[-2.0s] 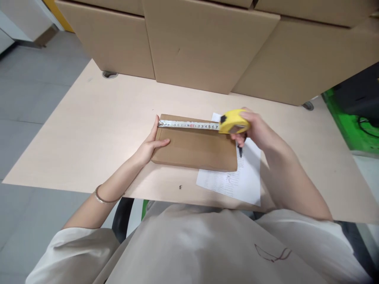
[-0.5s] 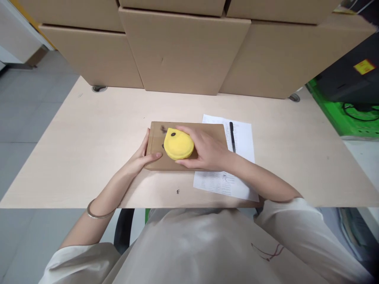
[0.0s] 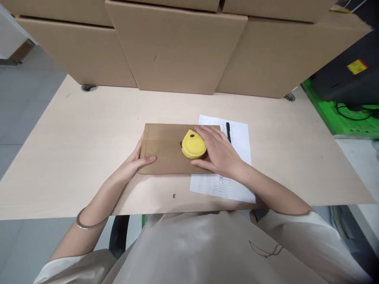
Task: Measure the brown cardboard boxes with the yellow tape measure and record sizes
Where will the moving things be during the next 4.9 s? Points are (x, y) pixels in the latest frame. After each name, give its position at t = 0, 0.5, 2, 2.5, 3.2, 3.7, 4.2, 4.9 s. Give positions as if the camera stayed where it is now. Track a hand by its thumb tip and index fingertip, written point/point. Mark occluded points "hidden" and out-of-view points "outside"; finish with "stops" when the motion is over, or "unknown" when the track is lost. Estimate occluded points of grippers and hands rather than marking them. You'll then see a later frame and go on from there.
black pen: (229, 134) (228, 134) (261, 117) stops
left hand: (159, 155)/(151, 129) (158, 153)/(154, 131) (153, 153)/(146, 136) stops
right hand: (192, 157)/(192, 129) (228, 139)/(230, 144) (227, 126)/(240, 127) stops

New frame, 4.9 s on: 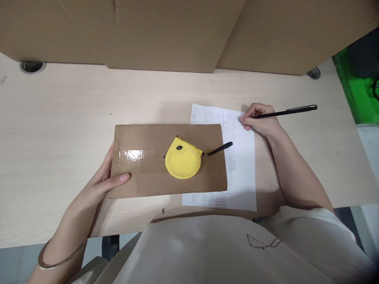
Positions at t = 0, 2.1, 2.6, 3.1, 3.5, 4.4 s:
small brown cardboard box: (169, 160) (172, 153) (172, 160) (126, 208) (173, 155) (179, 155)
yellow tape measure: (183, 159) (207, 148) (248, 147) (220, 109) (203, 85) hidden
black pen: (281, 113) hidden hidden (242, 229) stops
left hand: (133, 170)/(125, 138) (107, 132)/(118, 130) (108, 138)/(115, 136) outside/(68, 174) (186, 248)/(159, 179) (164, 116)/(150, 60)
right hand: (230, 120)/(247, 119) (198, 158)/(205, 144) (252, 137)/(226, 145) unknown

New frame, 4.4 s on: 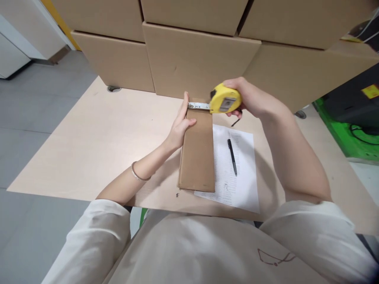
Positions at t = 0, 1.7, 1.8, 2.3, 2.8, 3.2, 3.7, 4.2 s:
small brown cardboard box: (198, 150) (190, 160) (189, 161) (190, 159) (192, 158) (192, 157) (191, 156) (186, 139)
yellow tape measure: hidden (186, 119) (179, 119) (206, 124) (224, 126) (225, 122) (203, 108) (253, 121)
left hand: (195, 120)/(191, 92) (180, 139)/(179, 134) (179, 139)/(172, 131) (179, 134)/(172, 114) (178, 135)/(171, 116) (179, 134)/(169, 116) (171, 204)/(161, 153) (133, 112)/(159, 115)

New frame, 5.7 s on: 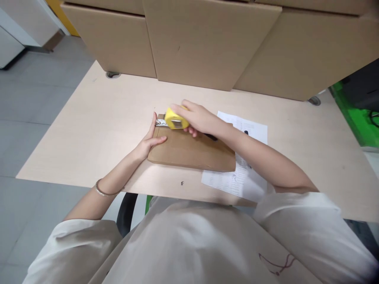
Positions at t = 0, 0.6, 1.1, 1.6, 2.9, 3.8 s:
yellow tape measure: (176, 118) (248, 130) (249, 132) (250, 133) (203, 138) (203, 138)
black pen: (247, 136) (247, 136) (247, 136) (247, 136) (247, 150) (282, 119)
left hand: (168, 137)/(161, 113) (167, 135)/(155, 111) (168, 136)/(155, 112) (167, 135)/(155, 112) (172, 133)/(166, 119) (171, 133)/(163, 121)
right hand: (165, 104)/(182, 115) (248, 116)/(250, 127) (249, 118)/(250, 131) (252, 116)/(253, 132) (245, 144)/(246, 151) (247, 119)/(259, 121)

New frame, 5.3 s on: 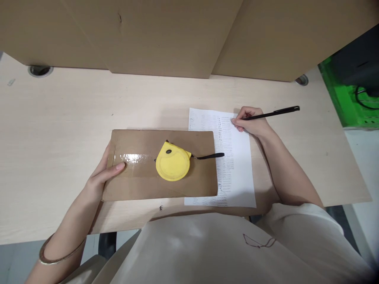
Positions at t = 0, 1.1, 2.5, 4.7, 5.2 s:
small brown cardboard box: (162, 164) (162, 164) (162, 165) (131, 153) (171, 155)
yellow tape measure: (173, 162) (173, 162) (173, 162) (230, 110) (191, 94)
black pen: (268, 114) (269, 114) (272, 112) (223, 155) (223, 155)
left hand: (130, 161)/(123, 137) (130, 162)/(124, 139) (131, 160)/(126, 138) (10, 144)/(61, 141) (185, 225)/(148, 176)
right hand: (224, 122)/(240, 122) (224, 120)/(241, 122) (226, 121)/(242, 122) (227, 75)/(206, 99) (172, 73)/(174, 82)

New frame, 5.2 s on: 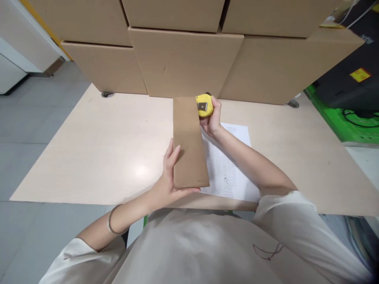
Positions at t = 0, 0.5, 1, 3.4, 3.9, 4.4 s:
small brown cardboard box: (189, 143) (191, 147) (192, 151) (194, 163) (195, 160) (195, 160)
yellow tape measure: (204, 105) (193, 89) (189, 101) hidden (218, 120) (226, 123)
right hand: (193, 93)/(193, 100) (180, 77)/(188, 93) (170, 89)/(184, 103) unknown

